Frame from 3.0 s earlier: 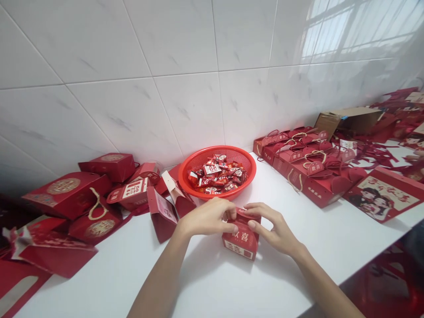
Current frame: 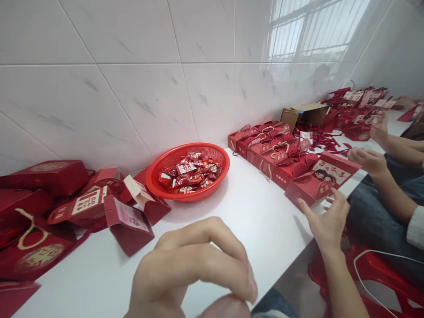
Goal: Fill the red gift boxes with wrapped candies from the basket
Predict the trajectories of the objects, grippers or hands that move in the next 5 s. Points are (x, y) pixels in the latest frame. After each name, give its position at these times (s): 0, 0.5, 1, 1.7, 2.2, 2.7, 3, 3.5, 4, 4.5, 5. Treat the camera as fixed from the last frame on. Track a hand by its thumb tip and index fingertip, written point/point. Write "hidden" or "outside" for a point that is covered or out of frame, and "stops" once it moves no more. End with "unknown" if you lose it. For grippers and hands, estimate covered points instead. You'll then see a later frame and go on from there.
red gift box with pink wedding picture: (129, 224) (129, 224) (129, 224) (193, 239) (198, 240) stops
handful of red, white and gold wrapped candies: hidden hidden hidden hidden hidden hidden hidden (202, 162) (197, 159) (201, 152) (203, 151)
right hand: (300, 197)/(330, 185) (301, 192)/(329, 181) (288, 193)/(303, 177) (202, 235)/(199, 206) (212, 230)/(204, 210) (202, 161)/(200, 161) (201, 165)/(201, 162) (199, 164)/(200, 165) (196, 157)/(197, 161) (201, 154)/(205, 153) (203, 152)/(207, 151)

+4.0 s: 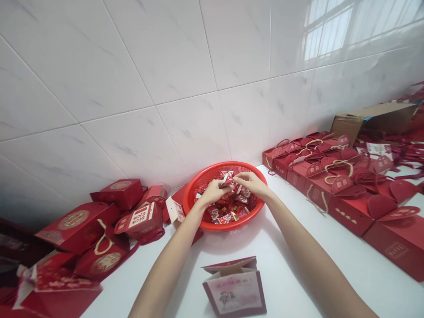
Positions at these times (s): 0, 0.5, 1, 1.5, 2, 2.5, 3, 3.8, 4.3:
handful of red, white and gold wrapped candies: (232, 180) (236, 174) (238, 172) (239, 172) (237, 177) (241, 175) (241, 174) (236, 175) (242, 172)
left hand: (237, 187)/(231, 192) (226, 186)/(227, 184) (227, 185)/(227, 195) (228, 199)/(227, 201) (233, 179)/(234, 177) (221, 213)/(229, 209) (223, 215)/(226, 212) (232, 178)/(231, 182) (236, 191)/(233, 194)
right hand: (231, 179)/(232, 182) (236, 175)/(240, 174) (238, 174)/(243, 172) (240, 175)/(241, 172) (232, 184)/(234, 176) (237, 183)/(237, 174) (235, 182)/(236, 173) (232, 179)/(232, 175) (234, 179)/(237, 171)

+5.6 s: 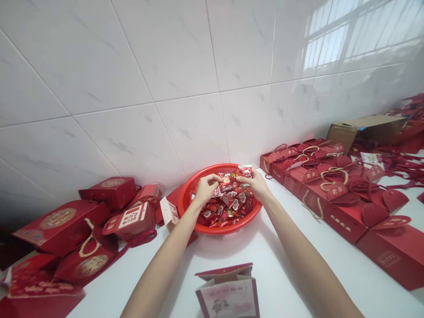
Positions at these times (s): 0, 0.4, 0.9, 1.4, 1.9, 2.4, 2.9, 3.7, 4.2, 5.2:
red gift box with pink wedding picture: (227, 296) (227, 296) (227, 296) (231, 296) (232, 252) (232, 257) (232, 257) (232, 257) (232, 259) (231, 252)
handful of red, white and gold wrapped candies: (244, 173) (243, 174) (235, 178) (249, 197) (238, 210) (230, 220) (224, 224) (227, 221) (224, 228) hidden
left hand: (219, 183)/(221, 182) (221, 181)/(224, 179) (217, 189)/(216, 180) (218, 274)/(227, 268) (223, 245)/(229, 226) (225, 256)/(228, 222) (226, 255)/(228, 228) (224, 255)/(228, 227) (224, 255)/(228, 218) (224, 241)/(226, 217)
right hand: (235, 178)/(239, 172) (235, 178)/(238, 170) (230, 186)/(231, 173) (245, 218)/(242, 193) (243, 219)/(236, 207) (234, 227)/(222, 223) (220, 230)/(224, 223) (229, 224)/(227, 223) (227, 228)/(226, 229) (240, 215)/(237, 212)

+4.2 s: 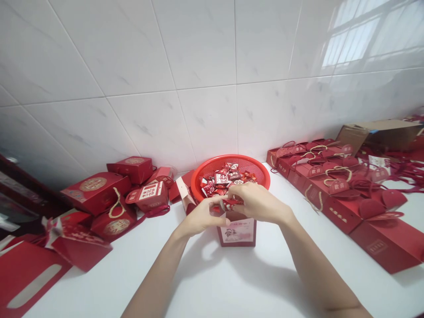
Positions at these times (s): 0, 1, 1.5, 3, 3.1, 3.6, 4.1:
red gift box with pink wedding picture: (237, 231) (236, 226) (238, 223) (248, 230) (248, 233) stops
left hand: (232, 223)/(236, 198) (233, 213)/(234, 196) (230, 201)/(230, 187) (234, 213)/(234, 198) (234, 213)/(234, 198) (234, 214)/(234, 199) (232, 213)/(234, 206)
right hand: (236, 204)/(235, 205) (248, 194)/(246, 192) (249, 207)/(251, 205) (257, 205)/(257, 205) (257, 206)/(258, 206) (256, 208)/(256, 207) (256, 208)/(254, 203)

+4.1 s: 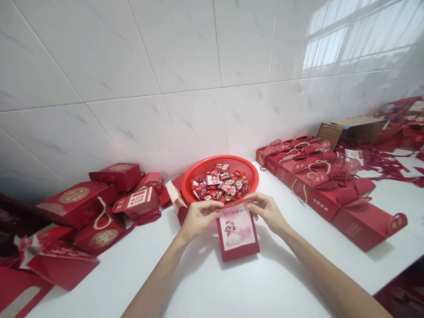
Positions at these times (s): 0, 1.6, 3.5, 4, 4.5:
red gift box with pink wedding picture: (237, 231) (322, 244) (377, 212) stops
red gift box with oblong cutout: (17, 294) hidden hidden hidden (123, 238)
right hand: (245, 205)/(244, 201) (364, 235)/(359, 231) (297, 205)/(294, 201) (291, 208)/(289, 207) (276, 208)/(273, 207)

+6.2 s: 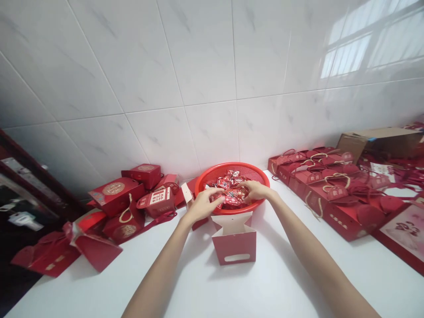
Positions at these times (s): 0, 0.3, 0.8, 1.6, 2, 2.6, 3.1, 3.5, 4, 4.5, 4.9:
handful of red and white wrapped candies: hidden (244, 181) (243, 178) (242, 176) (241, 177) (240, 178) (243, 177) (252, 172) (255, 171) (254, 171) (246, 174)
left hand: (225, 197)/(226, 192) (231, 198)/(230, 190) (231, 185)/(229, 179) (219, 178)/(216, 174) (224, 178)/(219, 177) (226, 179)/(220, 172) (231, 183)/(231, 179) (239, 198)/(245, 189) (241, 183)/(244, 177) (244, 177)/(242, 175) (243, 175)/(239, 175)
right hand: (245, 202)/(235, 189) (243, 191)/(238, 181) (244, 181)/(242, 174) (241, 177)/(243, 172) (243, 177)/(244, 177) (240, 181)/(242, 176) (244, 175)/(245, 170) (250, 170)/(252, 171) (253, 170)/(256, 171) (252, 169)/(254, 170) (240, 176)/(244, 172)

